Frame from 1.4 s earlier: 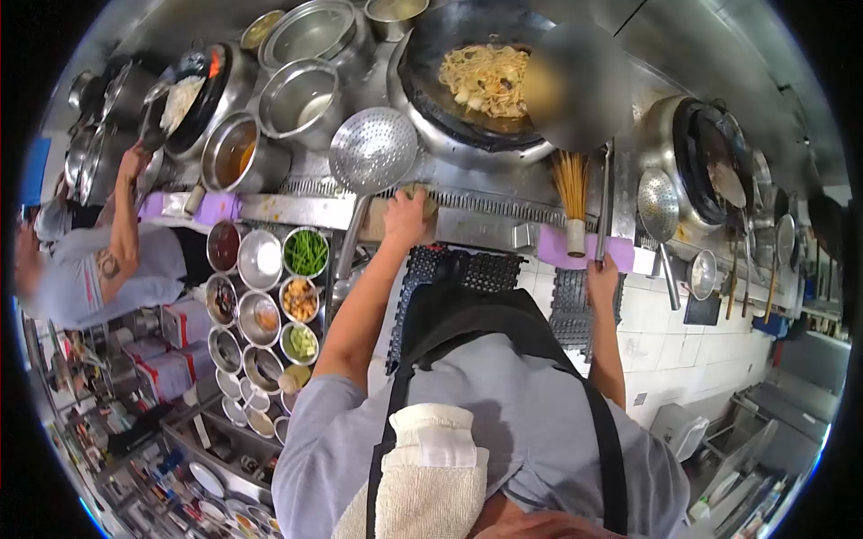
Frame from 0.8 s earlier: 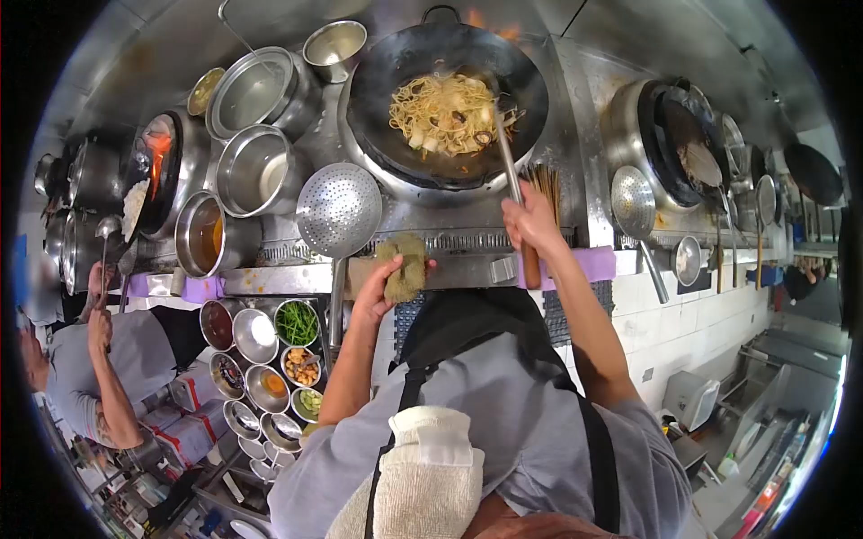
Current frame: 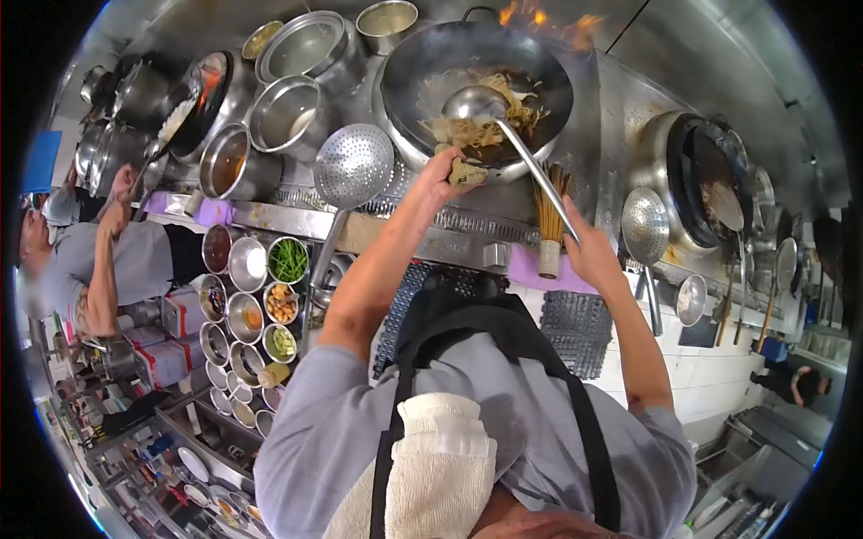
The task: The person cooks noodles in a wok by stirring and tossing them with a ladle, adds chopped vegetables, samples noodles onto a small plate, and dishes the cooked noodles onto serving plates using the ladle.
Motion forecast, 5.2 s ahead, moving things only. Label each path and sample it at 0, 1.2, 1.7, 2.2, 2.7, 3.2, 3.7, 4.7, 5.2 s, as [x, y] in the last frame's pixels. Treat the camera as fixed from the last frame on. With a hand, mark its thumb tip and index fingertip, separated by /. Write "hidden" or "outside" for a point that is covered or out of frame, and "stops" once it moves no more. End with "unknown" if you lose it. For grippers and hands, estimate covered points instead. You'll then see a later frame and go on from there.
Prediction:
black wok: [476, 92] [467, 103] [473, 86] [473, 86] [465, 98] [464, 102] [460, 102] [423, 143] [358, 328]
long steel ladle with wooden grip: [523, 155] [528, 186] [542, 133] [490, 118] [515, 200] [516, 200] [507, 183] [481, 247] [455, 330]
olive green cloth: [462, 170] [449, 207] [407, 239] [450, 181] [464, 176] [454, 188] [433, 189] [406, 261] [418, 405]
stir-fried noodles: [475, 113] [474, 85] [472, 93] [461, 94] [467, 110] [470, 114] [449, 98] [423, 162] [363, 328]
left hand: [463, 155]/[471, 156] [449, 189]/[458, 188] [405, 218]/[428, 223] [438, 154]/[455, 161] [463, 161]/[472, 163] [452, 168]/[464, 170] [436, 171]/[445, 172] [413, 244]/[418, 237] [414, 400]/[403, 376]
right hand: [571, 242]/[568, 205] [567, 287]/[575, 238] [530, 171]/[542, 155] [501, 153]/[497, 130] [564, 281]/[559, 237] [547, 277]/[553, 232] [517, 267]/[534, 232] [509, 293]/[495, 283] [534, 365]/[517, 339]

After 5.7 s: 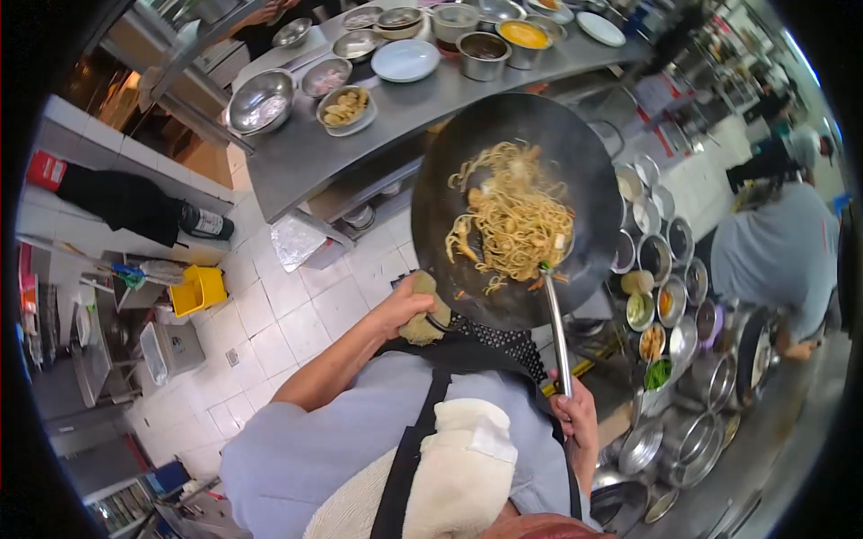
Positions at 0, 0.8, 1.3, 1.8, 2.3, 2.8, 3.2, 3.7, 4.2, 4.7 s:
black wok: [516, 210] [473, 155] [442, 145] [449, 89] [444, 73] [444, 79] [447, 83] [448, 80] stops
long steel ladle with wooden grip: [557, 323] [502, 231] [502, 231] [547, 91] [558, 93] [549, 112] [536, 106] [488, 113] [493, 116] [504, 129]
olive green cloth: [425, 313] [503, 288] [507, 240] [495, 176] [482, 151] [489, 160] [489, 163] [490, 163] [483, 157] [476, 148]
stir-fried noodles: [512, 218] [483, 160] [454, 138] [473, 75] [484, 66] [475, 82] [473, 83] [485, 76] stops
pale blue-white serving plate: [405, 61] [405, 61] [507, 92] [524, 69] stops
left hand: [431, 302]/[436, 280] [494, 277]/[494, 267] [499, 230]/[490, 227] [490, 167]/[478, 161] [477, 142]/[466, 138] [481, 151]/[468, 148] [485, 154]/[470, 150] [484, 154]/[471, 150] [479, 150]/[469, 147] [471, 138]/[461, 136]
right hand: [560, 398]/[554, 374] [545, 141]/[538, 121] [524, 127]/[521, 123] [582, 99]/[567, 105] [590, 111]/[578, 112] [582, 143]/[573, 122] [578, 140]/[567, 124] [538, 136]/[516, 120] [541, 138]/[524, 123] [557, 146]/[540, 126]

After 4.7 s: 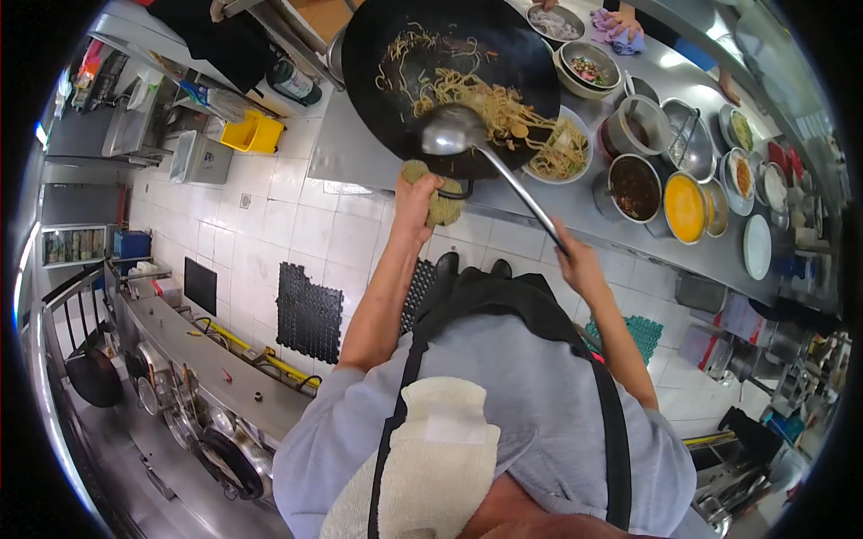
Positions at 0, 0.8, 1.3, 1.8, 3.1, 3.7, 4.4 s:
black wok: [450, 84] [465, 81] [452, 75] [460, 75] [458, 65] [443, 66] [465, 377]
long steel ladle with wooden grip: [512, 182] [515, 118] [598, 187] [555, 178] [604, 186] [623, 196] [483, 422]
olive green cloth: [436, 195] [442, 205] [447, 186] [448, 188] [448, 174] [418, 172] [340, 354]
stir-fried noodles: [492, 115] [496, 113] [544, 151] [553, 152] stops
left hand: [438, 181]/[432, 167] [444, 191]/[437, 177] [449, 172]/[438, 151] [448, 173]/[440, 156] [451, 156]/[437, 138] [420, 155]/[414, 145] [347, 362]/[372, 341]
right hand: [557, 249]/[556, 214] [556, 195]/[554, 154] [619, 267]/[624, 238] [584, 254]/[587, 222] [637, 270]/[638, 236] [655, 294]/[658, 256] [413, 453]/[431, 454]

